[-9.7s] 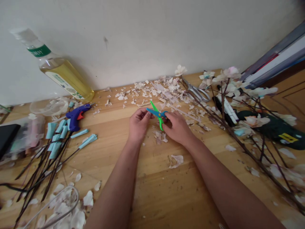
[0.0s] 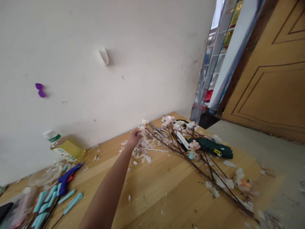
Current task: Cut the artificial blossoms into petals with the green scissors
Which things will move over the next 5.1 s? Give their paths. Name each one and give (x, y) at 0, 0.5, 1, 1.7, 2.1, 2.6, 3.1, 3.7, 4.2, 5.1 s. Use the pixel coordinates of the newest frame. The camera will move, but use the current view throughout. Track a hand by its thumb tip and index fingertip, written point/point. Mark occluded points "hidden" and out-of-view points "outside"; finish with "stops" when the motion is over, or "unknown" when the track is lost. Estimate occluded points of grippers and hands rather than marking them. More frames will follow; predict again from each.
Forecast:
green and blue scissors: hidden hidden hidden (129, 171) (135, 162) (136, 161) (138, 158) (129, 170) (129, 169) (132, 167)
pale pink blossom piece: hidden hidden (120, 165) (125, 166) (129, 167) (130, 166) (132, 165) (115, 166) (114, 167) (118, 167)
left hand: (141, 136)/(142, 132) (124, 161)/(124, 156) (118, 165)/(117, 162) (129, 169)/(126, 159) (130, 170)/(129, 158) (129, 163)/(129, 163) (133, 165)/(131, 162) (115, 164)/(115, 167) (113, 164)/(116, 167) (120, 165)/(123, 164)

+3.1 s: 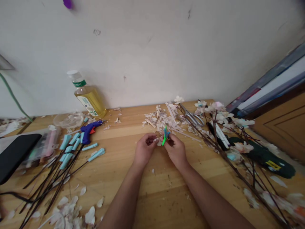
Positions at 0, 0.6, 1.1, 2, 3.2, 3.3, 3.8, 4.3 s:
green and blue scissors: (165, 135) (152, 142) (152, 142) (155, 140) stops
pale pink blossom piece: (158, 139) (141, 135) (140, 136) (146, 137) (150, 137) stops
left hand: (160, 140)/(157, 136) (144, 133)/(141, 135) (140, 132)/(141, 135) (150, 135)/(150, 135) (153, 136)/(152, 137) (153, 136)/(152, 137) (151, 135)/(150, 139) (154, 136)/(152, 137)
right hand: (162, 139)/(162, 135) (157, 151)/(157, 144) (158, 151)/(157, 145) (160, 148)/(158, 144) (157, 149)/(157, 146) (157, 149)/(157, 146) (160, 147)/(158, 147) (158, 150)/(158, 147)

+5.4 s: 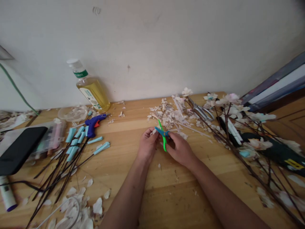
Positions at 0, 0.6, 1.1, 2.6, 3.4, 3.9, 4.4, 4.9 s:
right hand: (165, 143)/(165, 140) (168, 143)/(166, 140) (168, 143)/(167, 141) (168, 144)/(167, 141) (173, 141)/(173, 141) (172, 141)/(170, 140) (171, 142)/(168, 139) (171, 141)/(168, 138)

